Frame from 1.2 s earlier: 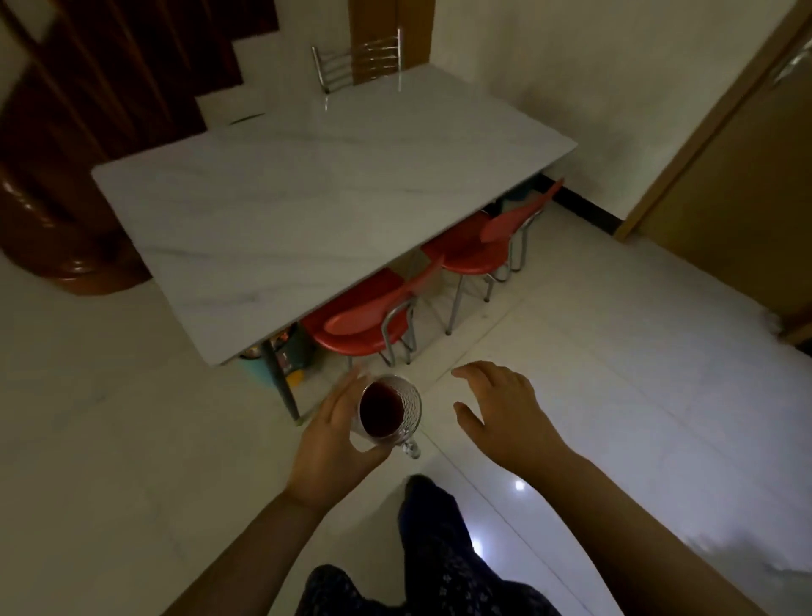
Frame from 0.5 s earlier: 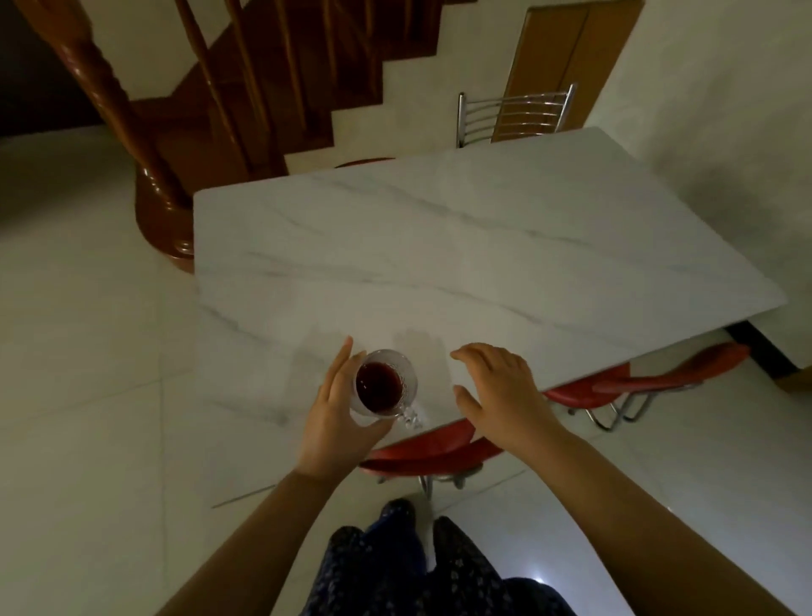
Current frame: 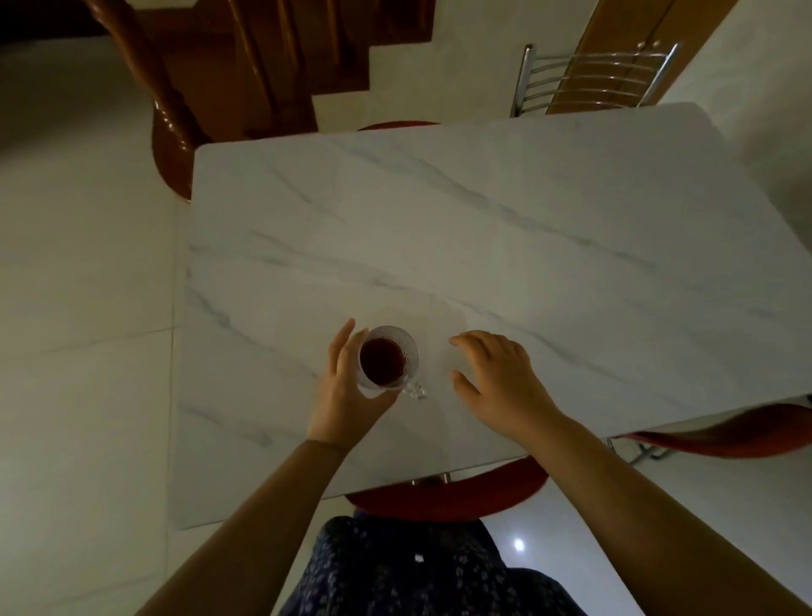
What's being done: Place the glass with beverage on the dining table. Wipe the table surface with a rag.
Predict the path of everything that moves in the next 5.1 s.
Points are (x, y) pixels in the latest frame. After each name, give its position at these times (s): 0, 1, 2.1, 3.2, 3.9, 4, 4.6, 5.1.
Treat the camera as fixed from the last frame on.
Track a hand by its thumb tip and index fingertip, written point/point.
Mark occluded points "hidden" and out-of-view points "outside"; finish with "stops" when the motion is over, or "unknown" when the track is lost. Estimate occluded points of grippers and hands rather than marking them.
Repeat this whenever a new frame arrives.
glass mug with dark drink: (387, 359) (382, 374) (316, 503) hidden hidden hidden hidden hidden
left hand: (401, 388)/(367, 330) (402, 398)/(356, 350) outside unknown
right hand: (454, 371)/(453, 338) (460, 378)/(456, 346) outside/(56, 604) unknown

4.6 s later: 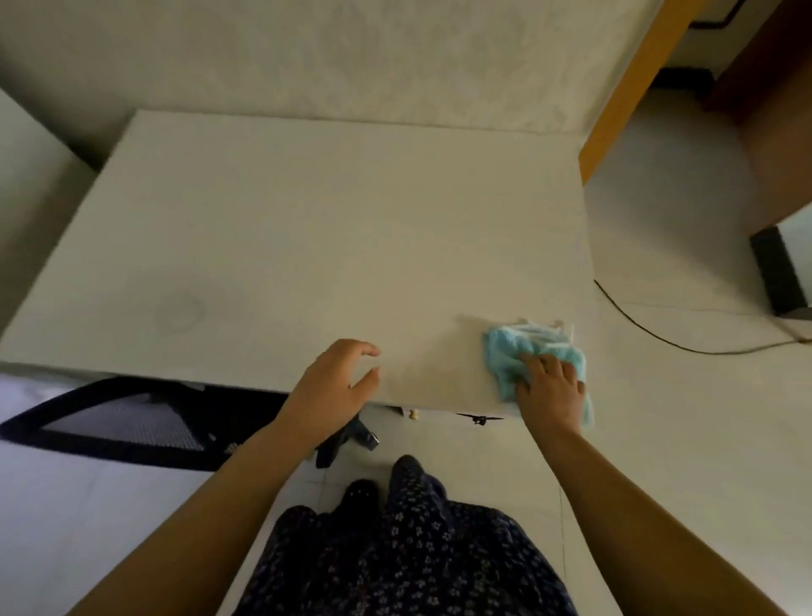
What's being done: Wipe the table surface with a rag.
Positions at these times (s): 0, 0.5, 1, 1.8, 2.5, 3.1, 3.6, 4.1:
light blue rag: (535, 365) (418, 309) (215, 300) (209, 306) (82, 343) (340, 351) (558, 367) (564, 369)
left hand: (378, 368)/(379, 349) (250, 361)/(253, 347) (41, 331)/(50, 314) (32, 330)/(48, 309) (2, 329)/outside (264, 345)/(272, 316) (442, 386)/(451, 356) (443, 396)/(432, 365)
right hand: (523, 381)/(528, 356) (421, 313)/(430, 299) (194, 304)/(211, 290) (193, 316)/(213, 297) (78, 389)/(79, 366) (355, 370)/(356, 348) (567, 380)/(567, 354) (529, 383)/(553, 344)

